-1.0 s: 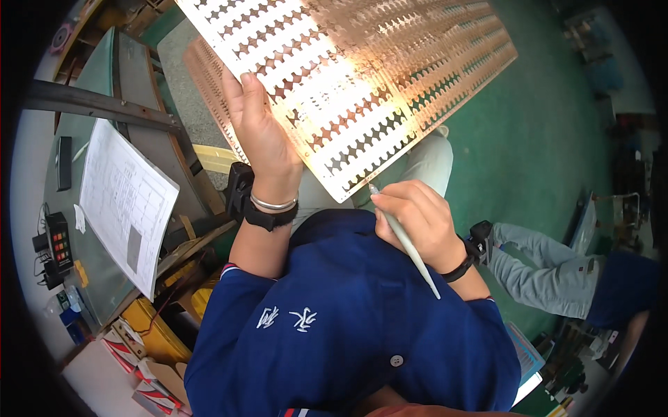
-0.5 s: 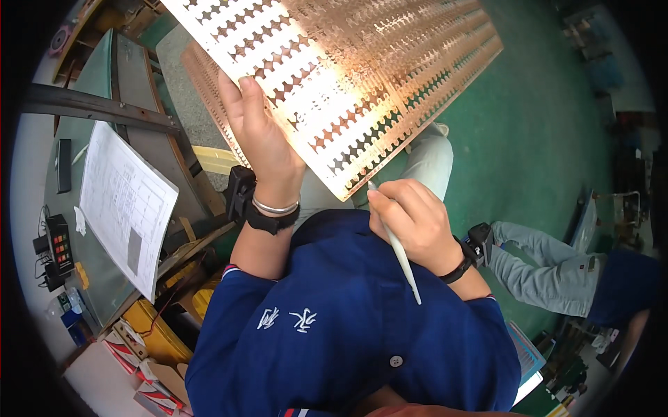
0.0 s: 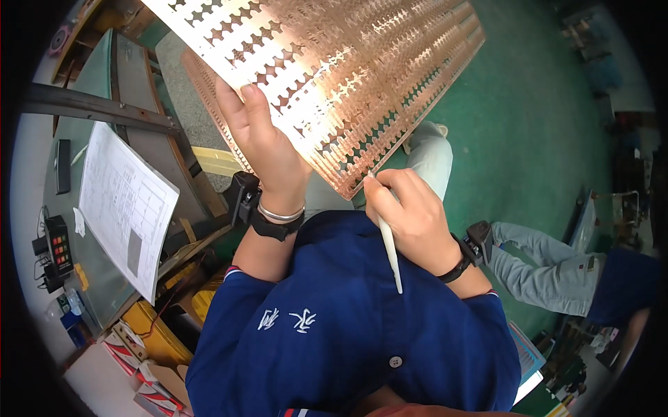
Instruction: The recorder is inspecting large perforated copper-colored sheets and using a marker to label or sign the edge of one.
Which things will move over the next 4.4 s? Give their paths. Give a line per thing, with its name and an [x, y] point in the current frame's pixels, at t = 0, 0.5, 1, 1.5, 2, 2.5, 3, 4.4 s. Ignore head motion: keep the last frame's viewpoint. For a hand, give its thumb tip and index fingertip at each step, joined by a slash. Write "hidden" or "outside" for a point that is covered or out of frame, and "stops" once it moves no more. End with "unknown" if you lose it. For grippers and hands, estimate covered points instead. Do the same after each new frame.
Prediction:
perforated copper sheet: [326, 52] [334, 57] [339, 62] [345, 62] [348, 63] [351, 63] [362, 64] [361, 58]
white pen-shaped tool: [387, 235] [405, 243] [398, 246] [402, 241] [400, 249] [387, 248] [459, 225] [411, 231]
right hand: [374, 201]/[374, 188] [380, 209]/[381, 200] [373, 212]/[376, 200] [373, 206]/[377, 192] [373, 217]/[375, 207] [368, 209]/[368, 196] [422, 207]/[427, 197] [381, 218]/[378, 207]

